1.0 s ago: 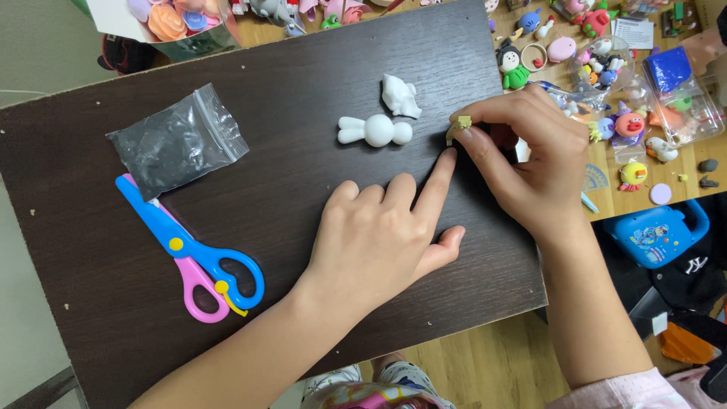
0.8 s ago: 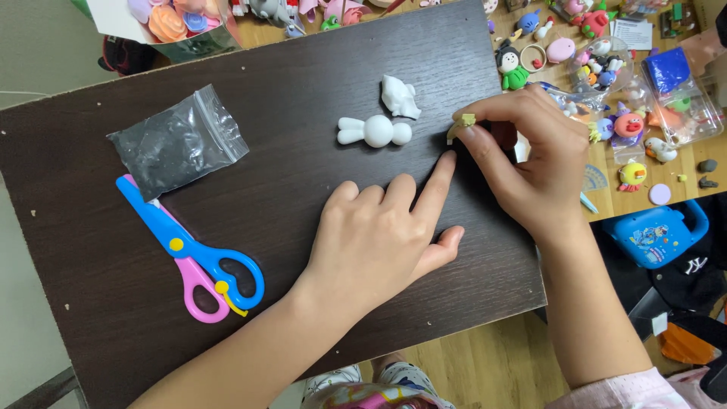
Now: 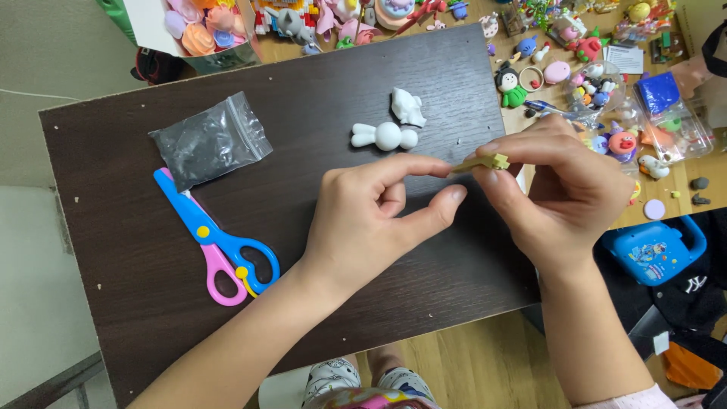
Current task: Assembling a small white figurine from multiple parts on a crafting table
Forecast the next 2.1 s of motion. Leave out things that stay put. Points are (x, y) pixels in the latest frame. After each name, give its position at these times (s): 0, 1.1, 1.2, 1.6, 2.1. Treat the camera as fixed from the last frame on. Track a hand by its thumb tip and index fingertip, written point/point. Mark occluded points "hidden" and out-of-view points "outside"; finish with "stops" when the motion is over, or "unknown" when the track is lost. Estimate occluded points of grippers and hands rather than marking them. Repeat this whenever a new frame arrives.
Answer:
beige plastic sculpting tool: (482, 164) (524, 164) (523, 170) (520, 192) (517, 186)
left hand: (457, 195)/(449, 176) (450, 194)/(448, 194) (449, 193)/(448, 193) (447, 199)/(447, 202) (448, 202)/(448, 205)
right hand: (485, 161)/(494, 153) (502, 162)/(486, 161) (470, 182)/(459, 159) (464, 197)/(446, 182) (464, 192)/(464, 188)

